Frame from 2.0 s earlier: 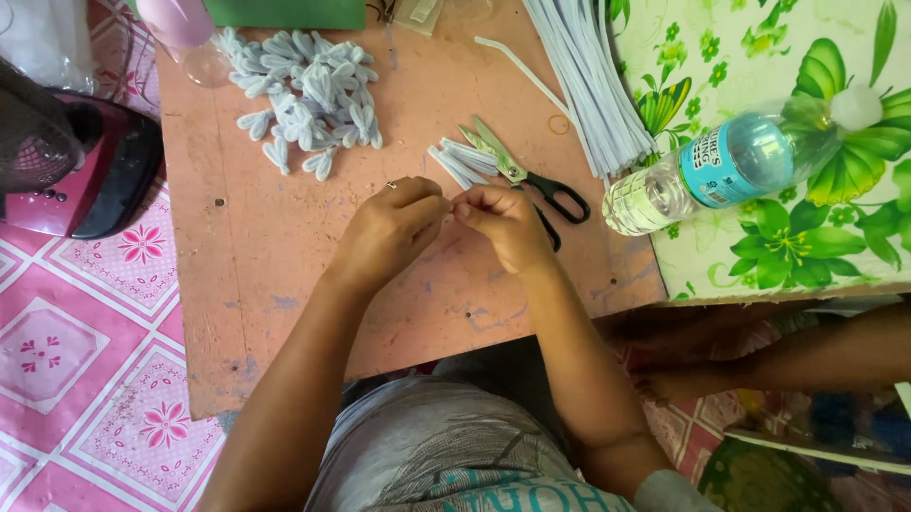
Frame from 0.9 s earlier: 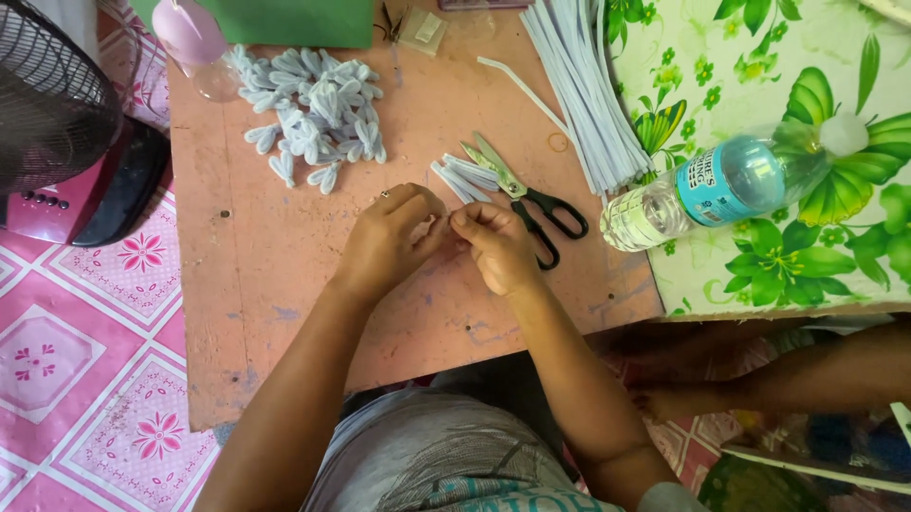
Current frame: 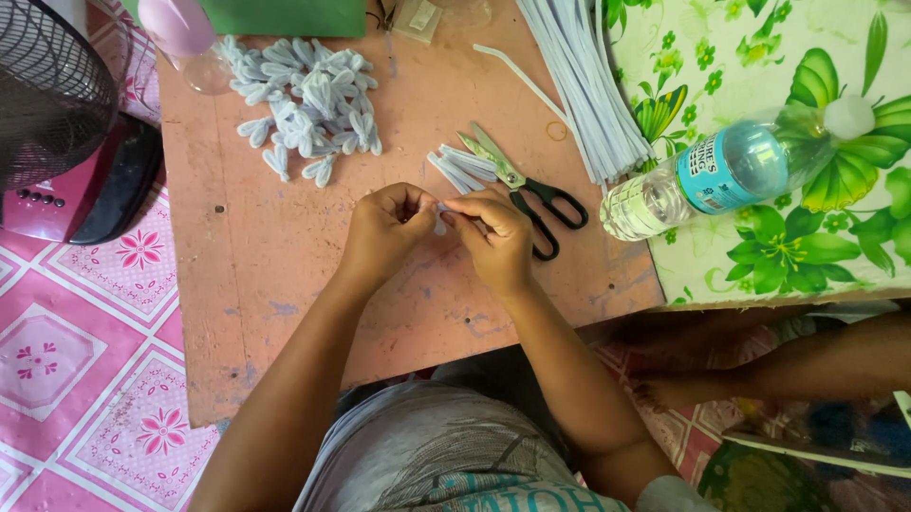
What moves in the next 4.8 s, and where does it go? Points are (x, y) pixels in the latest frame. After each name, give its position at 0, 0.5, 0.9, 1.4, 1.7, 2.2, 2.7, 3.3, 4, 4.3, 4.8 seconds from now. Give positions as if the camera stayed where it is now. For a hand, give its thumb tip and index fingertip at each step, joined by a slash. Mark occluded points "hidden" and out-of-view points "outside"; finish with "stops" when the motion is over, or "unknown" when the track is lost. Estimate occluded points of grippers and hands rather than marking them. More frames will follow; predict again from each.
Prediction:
short pale blue pipe cleaner piece: (440, 219) (444, 191) (450, 195) (440, 193) (436, 192) (432, 193) (437, 197) (435, 191) hidden hidden hidden
short pale blue pipe cleaner piece: hidden hidden hidden hidden hidden hidden hidden hidden (472, 169) (459, 175) (486, 204)
left hand: (436, 208)/(438, 211) (437, 198)/(434, 196) (449, 196)/(445, 195) (445, 200)/(443, 202) (446, 193)/(443, 198) (441, 194)/(440, 207) (444, 199)/(445, 210) (437, 199)/(435, 189) (415, 188)/(406, 154) (465, 207)/(454, 193) (465, 228)/(460, 222)
right hand: (441, 210)/(441, 201) (440, 205)/(439, 196) (452, 204)/(457, 200) (452, 205)/(452, 196) (445, 204)/(445, 192) (444, 206)/(447, 203) (450, 206)/(449, 211) (449, 202)/(452, 196) (486, 184)/(487, 182) (456, 202)/(458, 193) (486, 190)/(501, 164)

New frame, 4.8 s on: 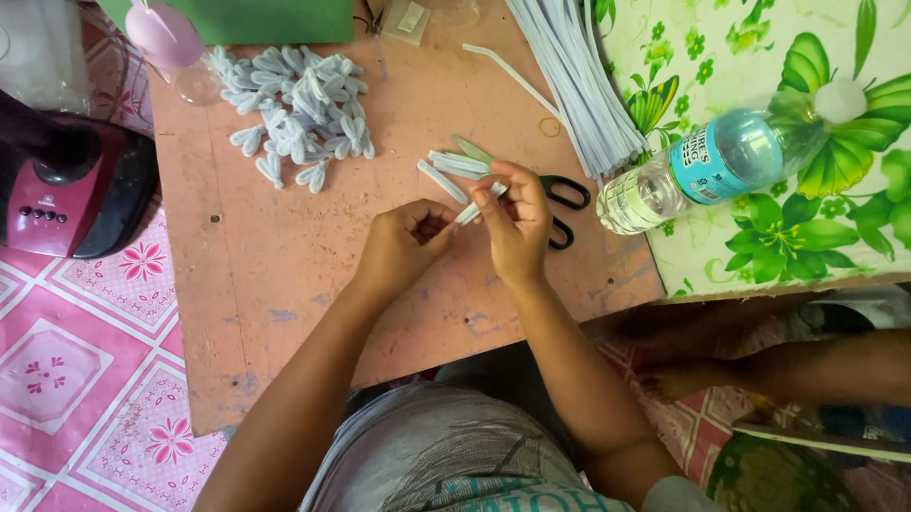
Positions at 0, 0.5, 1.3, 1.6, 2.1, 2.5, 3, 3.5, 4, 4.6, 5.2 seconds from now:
short pale blue pipe cleaner piece: (480, 203) (483, 202) (446, 171) (456, 185) (453, 194) (459, 206) (457, 198) (443, 187) (466, 210) (452, 197) (459, 205)
left hand: (460, 229)/(454, 223) (458, 234)/(455, 232) (432, 201)/(433, 202) (446, 205)/(441, 212) (443, 215)/(438, 222) (439, 217)/(437, 220) (435, 215)/(436, 217) (418, 199)/(421, 203) (433, 210)/(439, 207) (434, 211)/(437, 218) (440, 219)/(440, 226)
right hand: (478, 190)/(493, 163) (487, 186)/(518, 176) (459, 198)/(463, 193) (438, 208)/(448, 206) (442, 213)/(452, 193) (443, 217)/(456, 213) (442, 215)/(441, 210) (450, 209)/(467, 186) (444, 209)/(449, 218) (440, 214)/(444, 199) (465, 200)/(475, 191)

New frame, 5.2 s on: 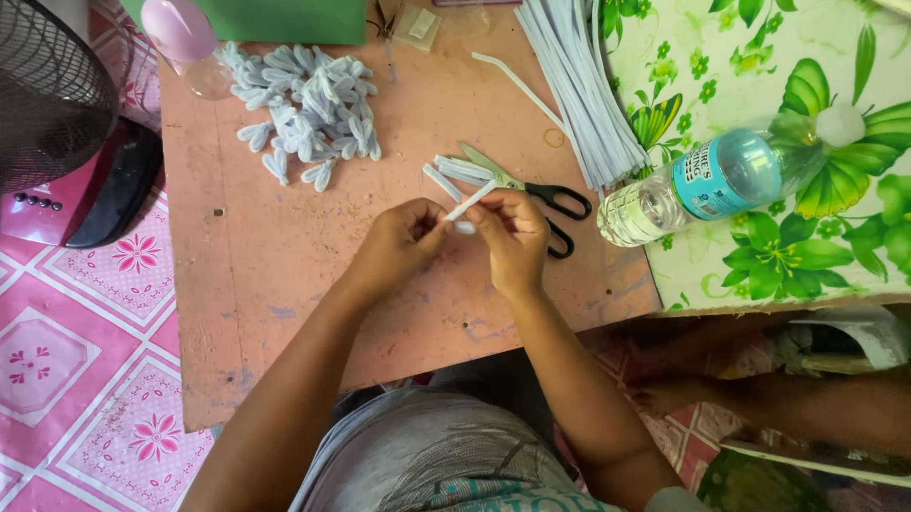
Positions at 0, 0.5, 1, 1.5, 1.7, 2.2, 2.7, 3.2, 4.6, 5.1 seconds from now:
short pale blue pipe cleaner piece: (464, 212) (455, 212) (446, 228) (441, 226) (438, 230) (442, 229) (437, 233) (446, 220) (424, 160) (419, 164)
left hand: (445, 225)/(444, 232) (444, 213)/(441, 214) (446, 223)/(446, 221) (435, 220)/(435, 220) (429, 215)/(429, 220) (428, 220)/(430, 230) (430, 219)/(434, 228) (445, 218)/(442, 211) (425, 182)/(407, 165) (419, 174)/(416, 174)
right hand: (470, 207)/(481, 198) (463, 216)/(466, 205) (460, 222)/(449, 214) (458, 212)/(447, 201) (442, 213)/(435, 213) (449, 224)/(445, 231) (439, 215)/(437, 210) (450, 221)/(450, 217) (430, 165)/(425, 160) (429, 174)/(427, 165)

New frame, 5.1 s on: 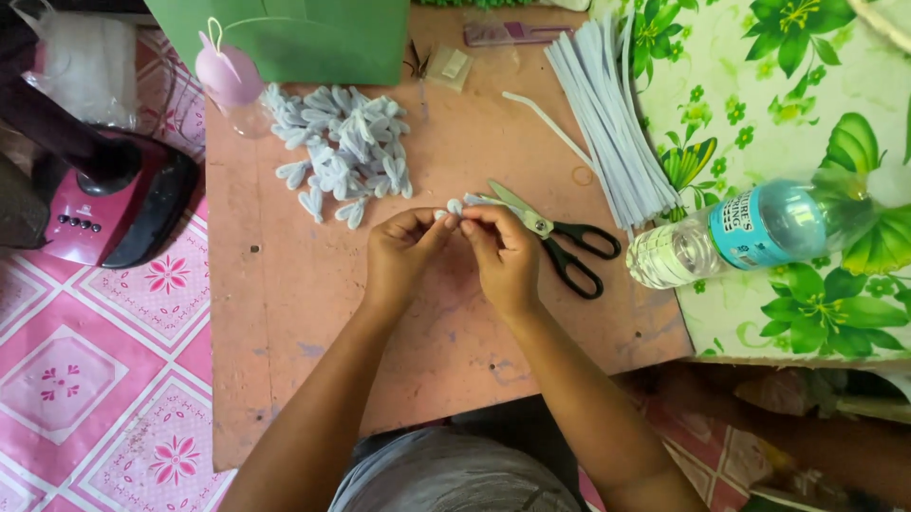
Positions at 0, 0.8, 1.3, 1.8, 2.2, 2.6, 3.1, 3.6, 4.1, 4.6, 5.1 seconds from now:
short pale blue pipe cleaner piece: (454, 208) (438, 213) (446, 210) (447, 215) (445, 227) (449, 217) (449, 214) hidden hidden hidden hidden
short pale blue pipe cleaner piece: hidden hidden hidden hidden hidden hidden hidden (472, 220) (489, 196) (483, 208) (491, 222)
left hand: (453, 217)/(450, 216) (446, 215)/(444, 230) (445, 210)/(441, 223) (448, 212)/(446, 202) (443, 210)/(447, 215) (457, 221)/(449, 218) (456, 220)/(450, 220) (391, 204)/(341, 145) (457, 233)/(447, 197) (474, 244)/(463, 237) (472, 254)/(463, 247)
right hand: (464, 218)/(462, 209) (456, 228)/(453, 226) (458, 225)/(454, 219) (457, 225)/(454, 221) (455, 234)/(452, 233) (464, 225)/(462, 229) (463, 223)/(464, 216) (481, 221)/(494, 209) (488, 223)/(494, 201) (474, 228)/(485, 202) (488, 220)/(517, 186)

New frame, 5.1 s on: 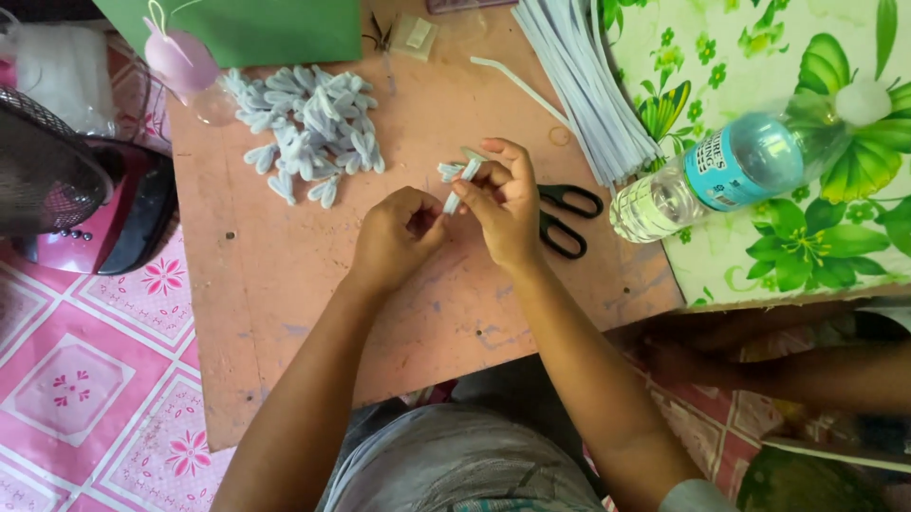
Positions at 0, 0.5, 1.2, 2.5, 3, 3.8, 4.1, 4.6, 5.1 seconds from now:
short pale blue pipe cleaner piece: (461, 186) (439, 165) (452, 183) (433, 178) (456, 198) (457, 197) (452, 187) (438, 181) (445, 178)
left hand: (445, 220)/(437, 215) (428, 201)/(425, 202) (435, 195)/(428, 201) (415, 196)/(423, 205) (420, 194)/(424, 196) (425, 197)/(425, 195) (429, 203)/(425, 195) (423, 188)/(420, 199) (427, 192)/(424, 201)
right hand: (456, 183)/(483, 146) (475, 168)/(481, 160) (403, 206)/(417, 200) (425, 189)/(418, 193) (434, 200)/(436, 209) (425, 203)/(433, 210) (434, 197)/(435, 201) (420, 202)/(430, 178) (431, 193)/(435, 183)

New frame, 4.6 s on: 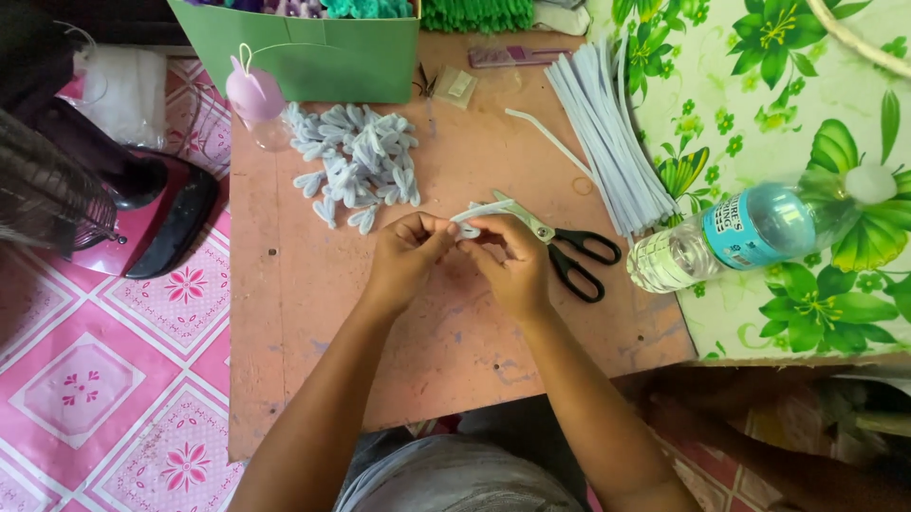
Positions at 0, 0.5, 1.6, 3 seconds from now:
short pale blue pipe cleaner piece: (473, 220) (480, 218) (475, 240) (457, 240)
left hand: (458, 225)/(453, 235) (461, 229)/(457, 237) (467, 244)/(467, 244) (442, 233)/(441, 238)
right hand: (454, 238)/(467, 218) (467, 231)/(471, 222) (484, 244)/(474, 234) (463, 241)/(458, 224)

